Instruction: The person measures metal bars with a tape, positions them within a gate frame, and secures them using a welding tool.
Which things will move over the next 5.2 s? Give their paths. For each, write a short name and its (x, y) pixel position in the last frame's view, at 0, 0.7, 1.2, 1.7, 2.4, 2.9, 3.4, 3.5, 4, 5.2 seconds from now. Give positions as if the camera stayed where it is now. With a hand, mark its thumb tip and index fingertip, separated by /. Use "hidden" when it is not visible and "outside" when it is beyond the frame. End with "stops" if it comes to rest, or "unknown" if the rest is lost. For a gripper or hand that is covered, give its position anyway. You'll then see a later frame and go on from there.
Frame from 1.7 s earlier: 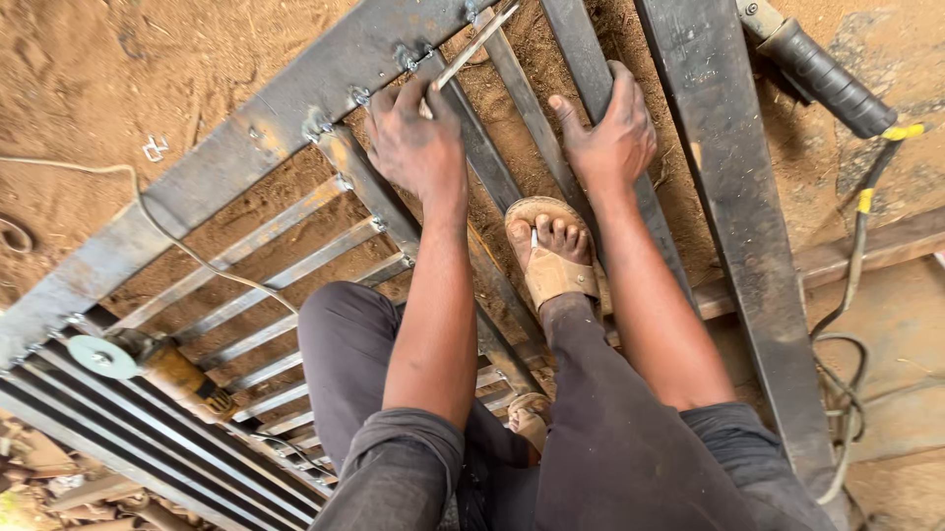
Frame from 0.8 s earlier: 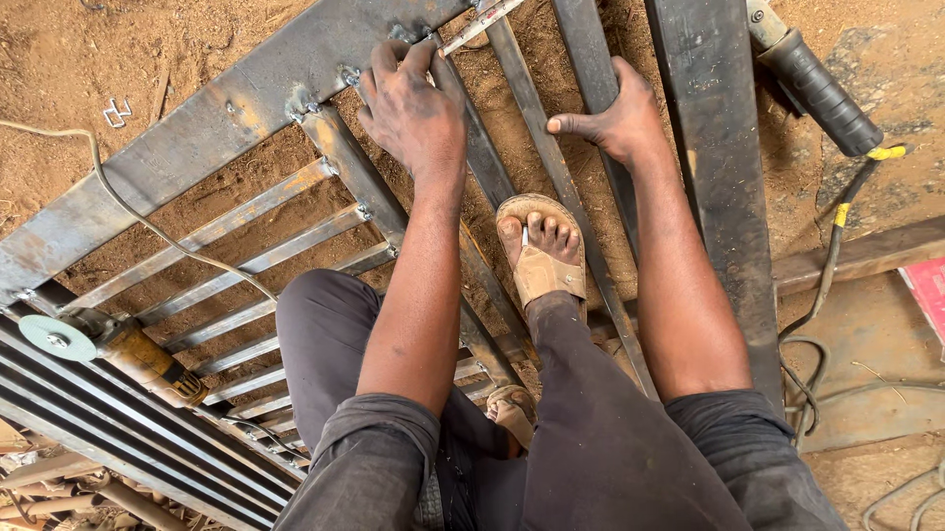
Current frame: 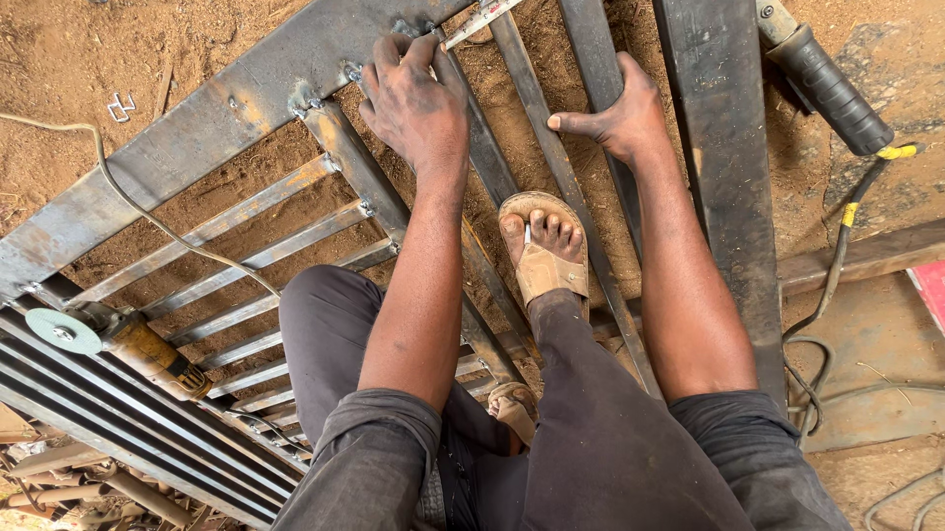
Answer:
blue and white tape measure: (436, 55) (433, 53) (450, 52) (522, 2) (516, 3) (517, 2) (516, 4) (517, 3) (453, 88) (430, 79)
left hand: (439, 56)/(432, 50) (436, 53)/(432, 48) (456, 52)/(451, 43) (514, 6)/(514, 3) (511, 5)/(512, 1) (510, 6)/(511, 4) (514, 7)/(509, 1) (515, 7)/(510, 0) (465, 69)/(461, 60) (447, 60)/(436, 49)
right hand: (551, 129)/(603, 61) (551, 128)/(609, 59) (555, 127)/(618, 58) (556, 113)/(605, 60) (552, 34)/outside (559, 39)/outside (563, 35)/outside (562, 35)/outside outside outside

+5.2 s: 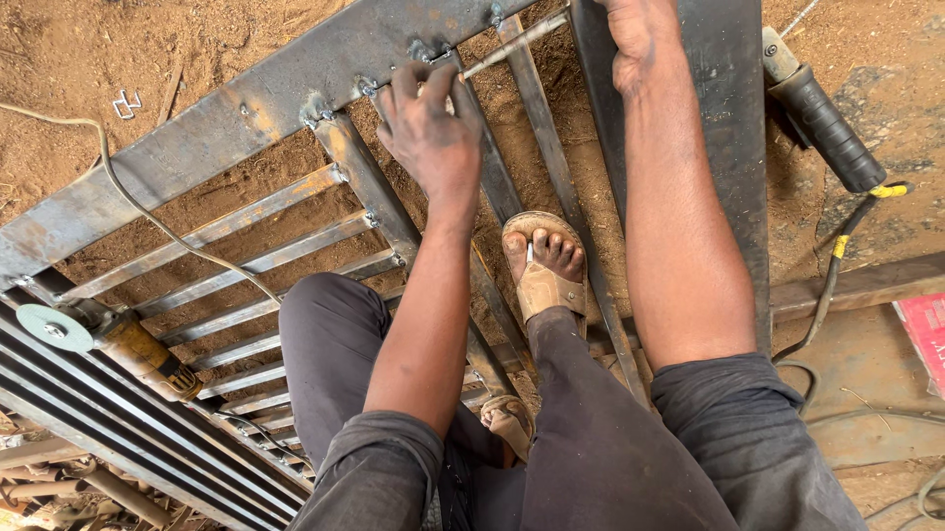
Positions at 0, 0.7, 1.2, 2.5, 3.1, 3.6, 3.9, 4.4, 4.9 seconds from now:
blue and white tape measure: (442, 97) (303, 213) (305, 212) (306, 229) stops
black welding electrode holder with rod: (818, 117) (818, 117) (818, 117) (818, 117) (818, 117) (818, 117) (818, 117) (818, 117) (850, 74)
wide dark steel bar: (620, 177) (632, 216) (632, 216) (632, 216) (632, 216) (632, 216) (632, 216) (632, 216) (639, 231)
narrow grey steel bar: (567, 195) (567, 195) (568, 205) (573, 217) (575, 223) (570, 224) (574, 230) (597, 323) (597, 323)
left hand: (459, 80)/(449, 69) (304, 179)/(270, 191) (309, 180)/(277, 187) (571, 110)/(564, 117) (561, 117)/(558, 126) (562, 116)/(558, 123) (564, 113)/(556, 120) (572, 140)/(523, 112) (610, 71)/(584, 94)
right hand: outside (552, 127)/(573, 104) (536, 189)/(551, 191) (582, 300)/(585, 298) (579, 303)/(581, 306) (580, 298)/(587, 301) (583, 301)/(602, 290) (792, 157)/(864, 136) (816, 110)/(877, 82)

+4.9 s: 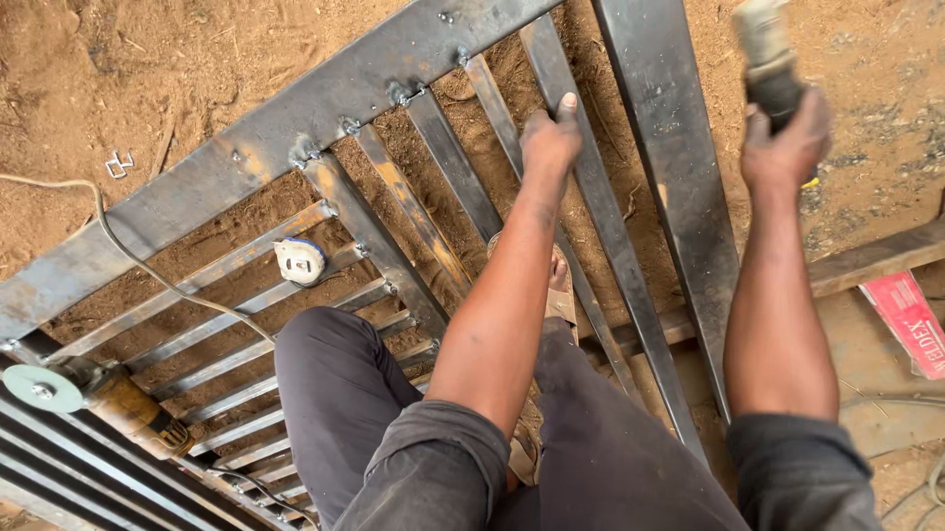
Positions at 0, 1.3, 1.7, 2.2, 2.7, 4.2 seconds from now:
blue and white tape measure: (300, 261) (300, 261) (300, 261) (300, 261) (300, 261) outside
black welding electrode holder with rod: (774, 81) (669, 259) (668, 255) (664, 254) (709, 271) outside
wide dark steel bar: (613, 236) (609, 237) (609, 235) (608, 232) (606, 233) outside
left hand: (567, 96)/(547, 118) (562, 103)/(560, 119) (564, 97)/(559, 126) (559, 96)/(563, 126) (555, 118)/(532, 118) outside
right hand: (752, 115)/(798, 85) (621, 296)/(669, 246) (620, 295)/(668, 247) (622, 292)/(665, 242) (638, 291)/(694, 261) outside

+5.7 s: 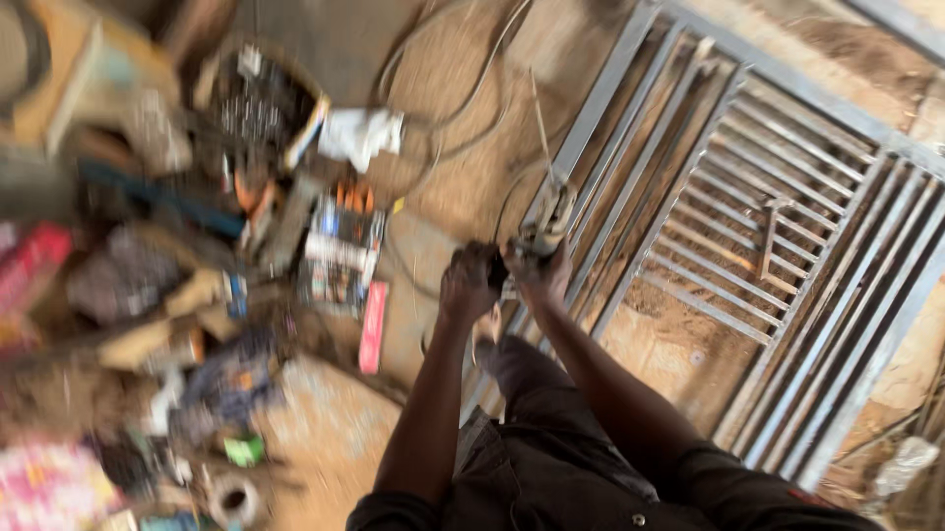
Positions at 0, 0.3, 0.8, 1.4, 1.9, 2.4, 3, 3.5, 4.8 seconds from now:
blue and white tape measure: (490, 270) (579, 186) (614, 10) outside outside outside (717, 38) (731, 97) (706, 68)
black welding electrode holder with rod: (545, 229) (632, 186) (666, 37) outside outside outside hidden hidden hidden
narrow rusty steel bar: (491, 473) (491, 473) (491, 473) (491, 473) (491, 473) (491, 473) (491, 473) (491, 473) (702, 104)
left hand: (503, 261)/(496, 244) (580, 199)/(588, 181) (616, 43)/(627, 34) outside outside outside (712, 58)/(701, 52) (722, 110)/(716, 114) (700, 83)/(692, 75)
right hand: (508, 246)/(536, 229) (582, 188)/(626, 172) (626, 23)/(670, 27) outside outside outside (778, 66)/(781, 60) (735, 74)/(736, 65) (697, 93)/(704, 96)

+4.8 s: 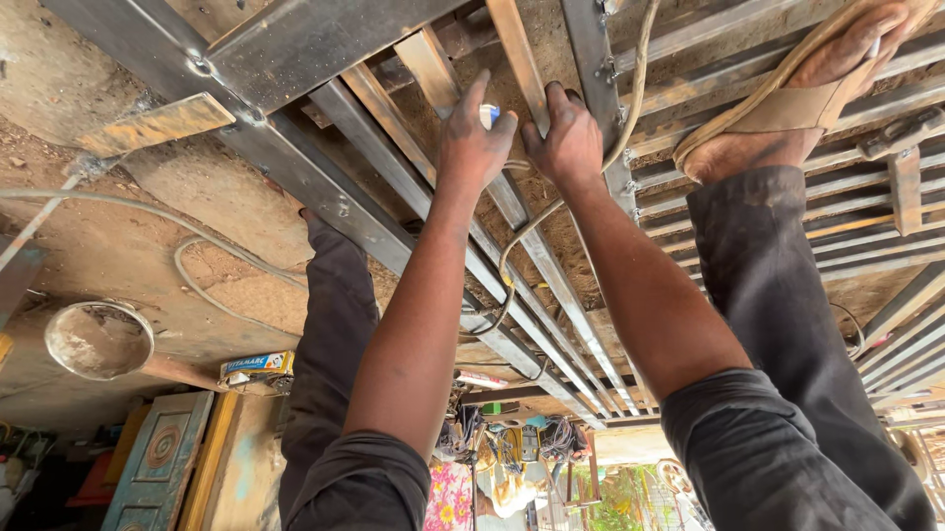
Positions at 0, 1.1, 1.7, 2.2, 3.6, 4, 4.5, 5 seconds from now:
blue and white tape measure: (489, 117) (430, 135) (334, 140) (333, 145) (339, 147) (339, 139) (330, 138) (294, 334)
narrow rusty steel bar: (558, 170) (561, 175) (572, 177) (569, 177) (559, 174) (565, 176) (558, 184) (462, 379)
left hand: (513, 113)/(480, 66) (449, 123)/(429, 102) (352, 132)/(300, 102) (345, 141)/(306, 106) (349, 142)/(315, 109) (356, 142)/(332, 111) (362, 140)/(329, 121) (329, 359)/(261, 280)
right hand: (528, 128)/(550, 105) (518, 122)/(541, 97) (532, 113)/(554, 73) (534, 111)/(545, 72) (521, 111)/(551, 54) (533, 115)/(568, 60) (523, 123)/(555, 56) (303, 327)/(323, 278)

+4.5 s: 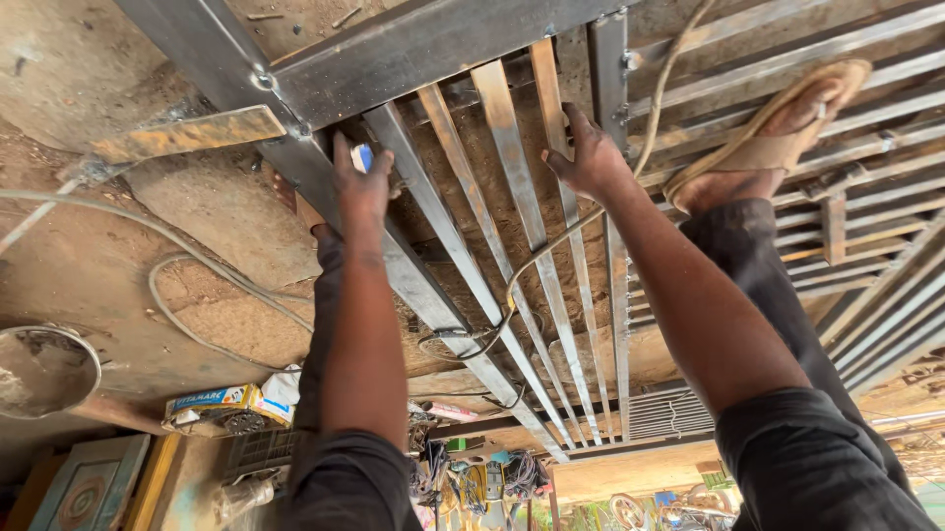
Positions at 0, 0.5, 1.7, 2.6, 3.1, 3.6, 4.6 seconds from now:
blue and white tape measure: (362, 159) (368, 331) (438, 126) (465, 84) stops
narrow rusty steel bar: (571, 209) (546, 364) (581, 179) (570, 149) stops
left hand: (395, 162)/(359, 144) (406, 354)/(355, 274) (452, 119)/(449, 110) (464, 87)/(466, 77) (468, 87)/(464, 75) (471, 92)/(466, 81) (472, 89)/(469, 83)
right hand: (545, 155)/(573, 100) (382, 323)/(395, 279) (565, 159)/(577, 139) (537, 119)/(551, 101) (538, 120)/(553, 101) (533, 116)/(551, 100) (533, 114)/(555, 98)

